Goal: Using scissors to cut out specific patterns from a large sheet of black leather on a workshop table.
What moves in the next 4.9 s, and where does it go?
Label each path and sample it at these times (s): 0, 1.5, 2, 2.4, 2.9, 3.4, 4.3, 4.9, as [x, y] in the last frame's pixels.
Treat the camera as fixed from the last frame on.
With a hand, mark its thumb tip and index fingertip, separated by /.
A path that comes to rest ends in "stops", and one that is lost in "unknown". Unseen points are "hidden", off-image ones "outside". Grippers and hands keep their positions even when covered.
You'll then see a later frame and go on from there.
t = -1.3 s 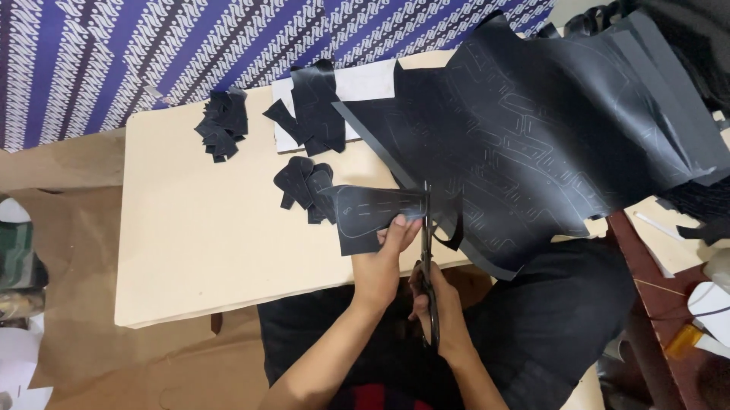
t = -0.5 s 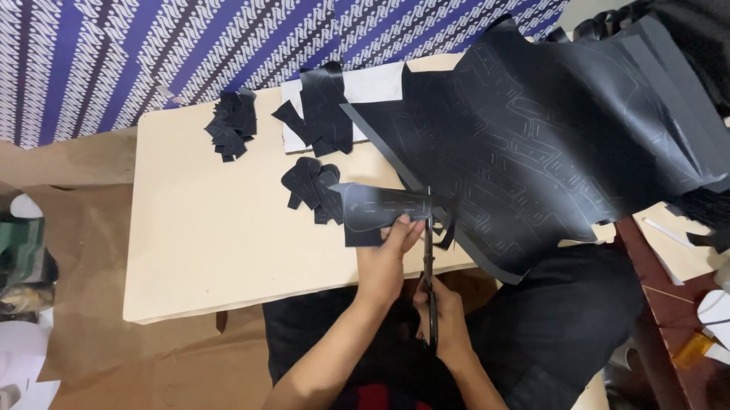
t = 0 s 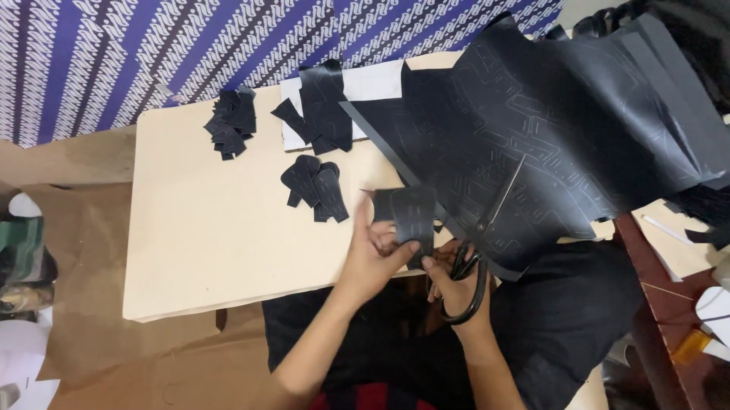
black scissors: [479, 239] [417, 271] [420, 270] [425, 271] [427, 274] stops
small black leather piece with rounded outline: [405, 216] [375, 183] [385, 193] [389, 200] [397, 209] [398, 212] [408, 228] [404, 229]
left hand: [422, 249]/[370, 198] [405, 226]/[402, 185] [406, 219]/[401, 181] [409, 223]/[403, 188] [416, 236]/[410, 197] [414, 236]/[409, 197] [422, 254]/[420, 212] [414, 253]/[414, 206]
right hand: [425, 258]/[437, 250] [421, 314]/[408, 313] [426, 314]/[407, 310] [426, 311]/[413, 313] [435, 311]/[402, 294] [418, 297]/[413, 312] [430, 308]/[417, 310] [432, 308]/[418, 313]

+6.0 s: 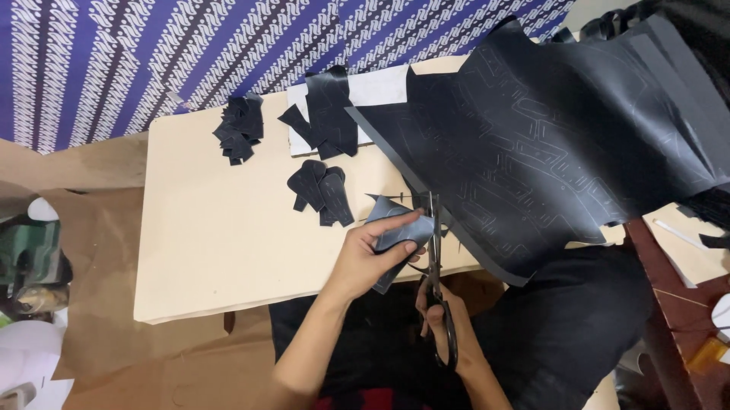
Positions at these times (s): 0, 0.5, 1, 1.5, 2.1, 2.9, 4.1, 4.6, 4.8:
small black leather piece with rounded outline: [398, 235] [410, 222] [382, 216] [380, 219] [384, 212] [392, 223] [387, 207] [385, 200] [387, 200]
left hand: [415, 244]/[420, 215] [363, 220]/[372, 208] [412, 230]/[400, 208] [411, 234]/[401, 213] [410, 232]/[403, 207] [417, 248]/[413, 217] [410, 223]/[404, 198] [406, 221]/[402, 187] [407, 222]/[405, 186]
right hand: [435, 307]/[420, 312] [441, 302]/[417, 310] [421, 311]/[401, 312] [424, 308]/[407, 310] [423, 307]/[417, 320] [433, 307]/[419, 316] [426, 307]/[413, 318] [425, 314]/[417, 325] [423, 311]/[418, 326]

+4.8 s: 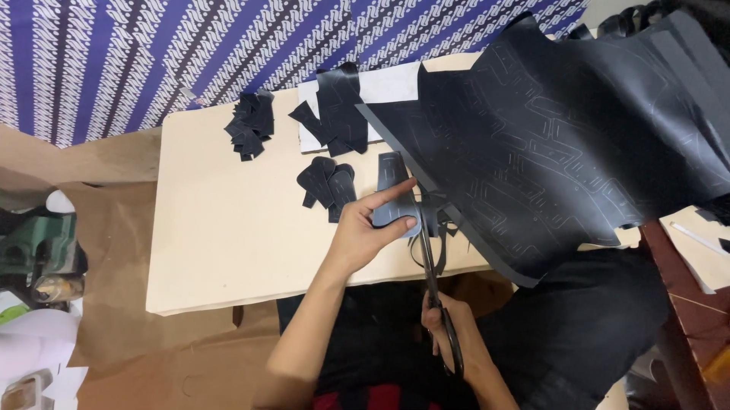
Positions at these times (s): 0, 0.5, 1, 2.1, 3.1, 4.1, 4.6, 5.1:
black scissors: [431, 282] [431, 283] [432, 284] [435, 284] [459, 267] [476, 270] stops
small black leather piece with rounded outline: [396, 197] [403, 208] [404, 208] [414, 231] [360, 217] [338, 191] stops
thin black leather trimmings: hidden hidden hidden [417, 225] [417, 225] [400, 219] [375, 227] [381, 236]
left hand: [415, 219]/[415, 184] [421, 237]/[422, 189] [420, 239]/[423, 190] [427, 245]/[423, 184] [354, 213]/[352, 204] [418, 233]/[423, 219] [444, 223]/[406, 189] [422, 246]/[396, 211]
right hand: [431, 310]/[424, 324] [433, 312]/[417, 316] [431, 311]/[425, 326] [433, 310]/[426, 323] [451, 283]/[442, 307] [464, 285]/[453, 305] stops

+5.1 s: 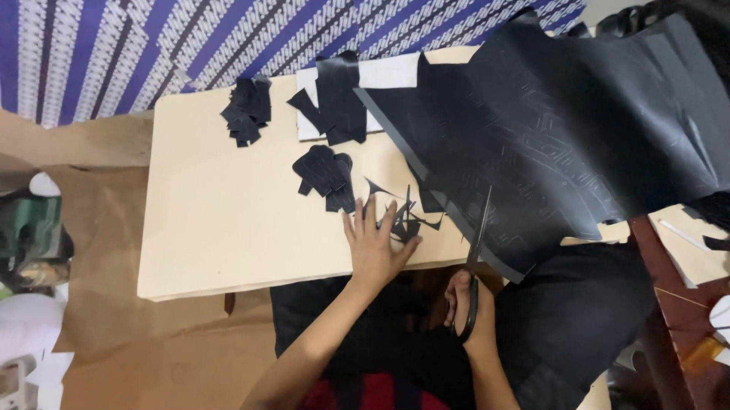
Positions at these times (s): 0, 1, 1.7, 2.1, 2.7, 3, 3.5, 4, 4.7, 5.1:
black scissors: [473, 263] [481, 265] [476, 263] [467, 261] [414, 236] [399, 218] [365, 199] stops
bunch of rounded black leather cutouts: [324, 175] [324, 175] [324, 175] [335, 162] [335, 171] [337, 179] [311, 150] [342, 111] [369, 107] [365, 110]
wide oblong black leather piece: [341, 97] [341, 97] [341, 97] [341, 97] [341, 97] [341, 97] [341, 97] [338, 102] [284, 84] [310, 108]
narrow flared black leather strip: [306, 109] [306, 109] [306, 109] [306, 109] [306, 109] [306, 109] [306, 109] [302, 108] [276, 89] [296, 92]
left hand: [420, 238]/[396, 202] [380, 144]/[360, 120] [369, 149]/[356, 107] [354, 176]/[326, 148] [342, 190]/[320, 180] [347, 199]/[326, 190] [363, 165]/[343, 157] [347, 92]/[319, 94] [299, 84]/[288, 94] [310, 111]/[294, 103]
right hand: [462, 272]/[448, 295] [468, 272]/[455, 298] [463, 269]/[453, 296] [454, 272]/[448, 298] [415, 256]/[432, 244] [408, 236]/[425, 223] [359, 145]/[366, 170] [357, 113]/[375, 111] [375, 109]/[376, 107] [369, 109]/[373, 107]

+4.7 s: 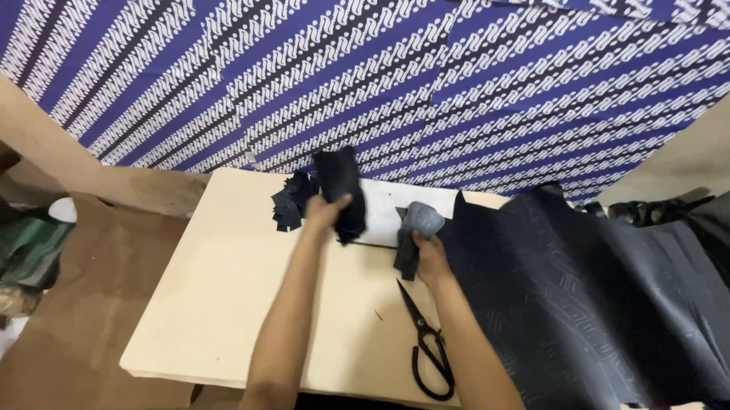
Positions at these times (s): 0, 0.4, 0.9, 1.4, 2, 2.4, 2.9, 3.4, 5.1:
black scissors: [423, 333] [423, 333] [423, 333] [423, 333] [420, 355] [434, 370] [469, 375] [490, 349] [552, 341]
bunch of rounded black leather cutouts: [416, 233] [413, 235] [414, 236] [371, 199] stops
wide oblong black leather piece: [341, 191] [354, 214] [339, 277] [351, 333] [348, 341] [360, 344] [376, 347] [374, 343] outside
narrow flared black leather strip: [333, 194] [346, 198] hidden hidden hidden hidden [349, 309] [356, 325] [407, 202]
left hand: [352, 193]/[337, 197] [351, 215]/[338, 204] [351, 275]/[335, 256] [347, 348]/[325, 303] [348, 336]/[323, 305] [356, 343]/[332, 312] [340, 321]/[339, 318] [368, 337]/[344, 322] [404, 192]/[396, 192]
right hand: [412, 229]/[411, 226] [409, 230]/[411, 227] [408, 230]/[414, 225] [369, 198]/[381, 195] [407, 337]/[432, 328] [430, 371]/[444, 355] [432, 349]/[444, 343] [444, 333]/[462, 328] [463, 324]/[484, 326]

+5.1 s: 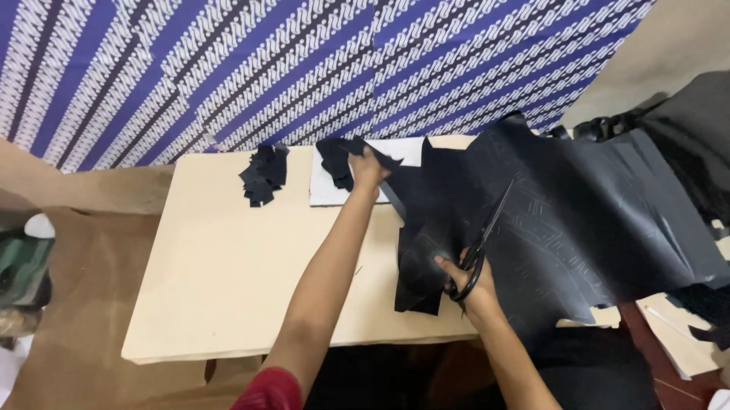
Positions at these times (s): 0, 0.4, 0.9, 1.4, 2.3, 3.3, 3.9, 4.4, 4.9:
black scissors: [481, 241] [483, 245] [462, 257] [469, 251] [467, 264] [536, 282] [447, 382] [438, 381] [444, 384]
pointed black leather piece with traced pattern: [427, 257] [429, 262] [413, 277] [416, 268] [413, 285] [412, 261] [368, 253] [390, 275] [395, 275]
left hand: [365, 145]/[360, 148] [408, 190]/[419, 195] unknown
right hand: [434, 257]/[455, 257] [437, 261]/[460, 261] [421, 273]/[443, 271] [425, 266]/[447, 263] [433, 281]/[450, 279] [462, 274]/[487, 275] [437, 404]/[420, 379] [415, 401]/[418, 395] outside/[421, 395]

